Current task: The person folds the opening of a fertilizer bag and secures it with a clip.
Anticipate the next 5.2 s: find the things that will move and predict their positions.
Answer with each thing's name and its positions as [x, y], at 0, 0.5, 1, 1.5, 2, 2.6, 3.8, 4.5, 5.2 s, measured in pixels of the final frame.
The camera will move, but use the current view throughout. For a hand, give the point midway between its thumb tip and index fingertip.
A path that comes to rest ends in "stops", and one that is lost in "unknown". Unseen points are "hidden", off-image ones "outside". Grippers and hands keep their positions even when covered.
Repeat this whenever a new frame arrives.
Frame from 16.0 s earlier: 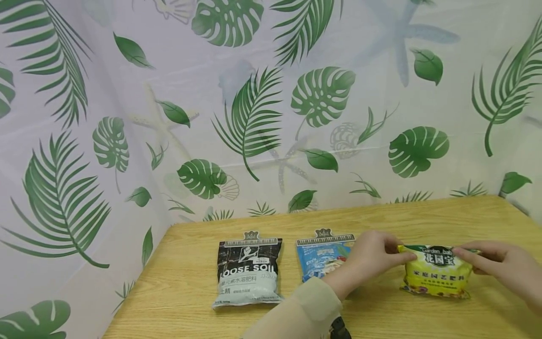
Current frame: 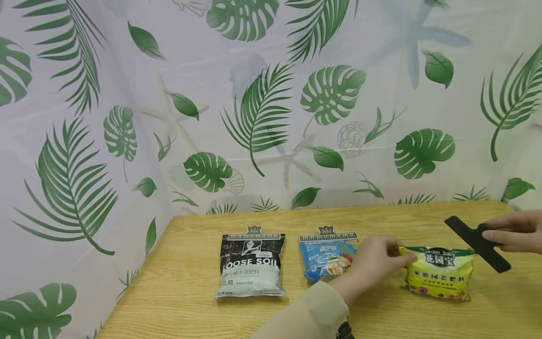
black bag clip: hidden hidden [464, 246] [458, 246] [454, 248] [447, 248] [444, 246] [445, 247] [440, 248]

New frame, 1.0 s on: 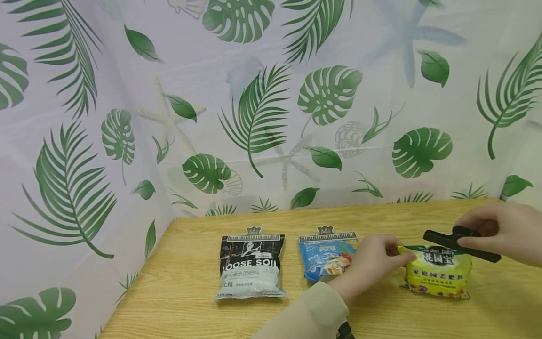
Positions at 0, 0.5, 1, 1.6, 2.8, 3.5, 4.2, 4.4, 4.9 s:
black bag clip: [462, 244] [456, 244] [453, 246] [445, 246] [442, 244] [444, 245] [439, 247] stops
right hand: [452, 231] [447, 238] [444, 242] [437, 246] [438, 245] [438, 245] [430, 242] [428, 241] [424, 242]

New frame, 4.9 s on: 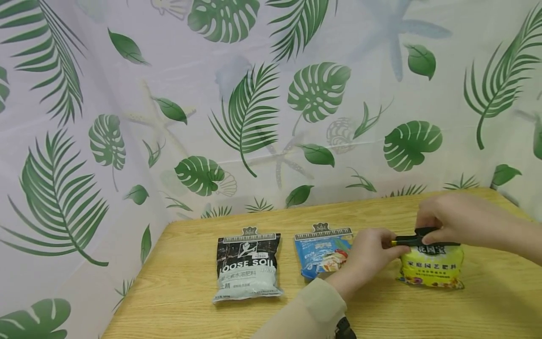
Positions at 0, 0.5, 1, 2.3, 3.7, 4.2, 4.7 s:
right hand: [417, 234] [415, 235] [420, 240] [434, 237] [442, 244] [444, 245] unknown

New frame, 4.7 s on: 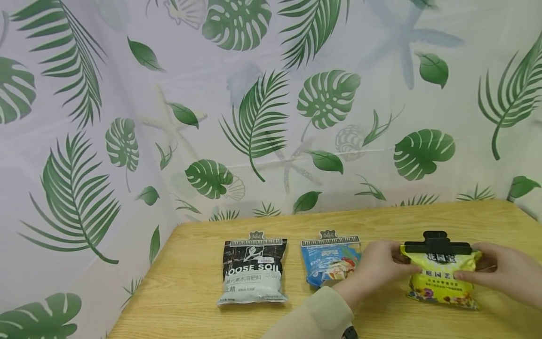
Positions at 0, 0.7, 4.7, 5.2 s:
yellow fertilizer bag: [441, 277] [440, 272] [433, 265] [433, 266]
black bag clip: [437, 246] [433, 240] [418, 237] [417, 237]

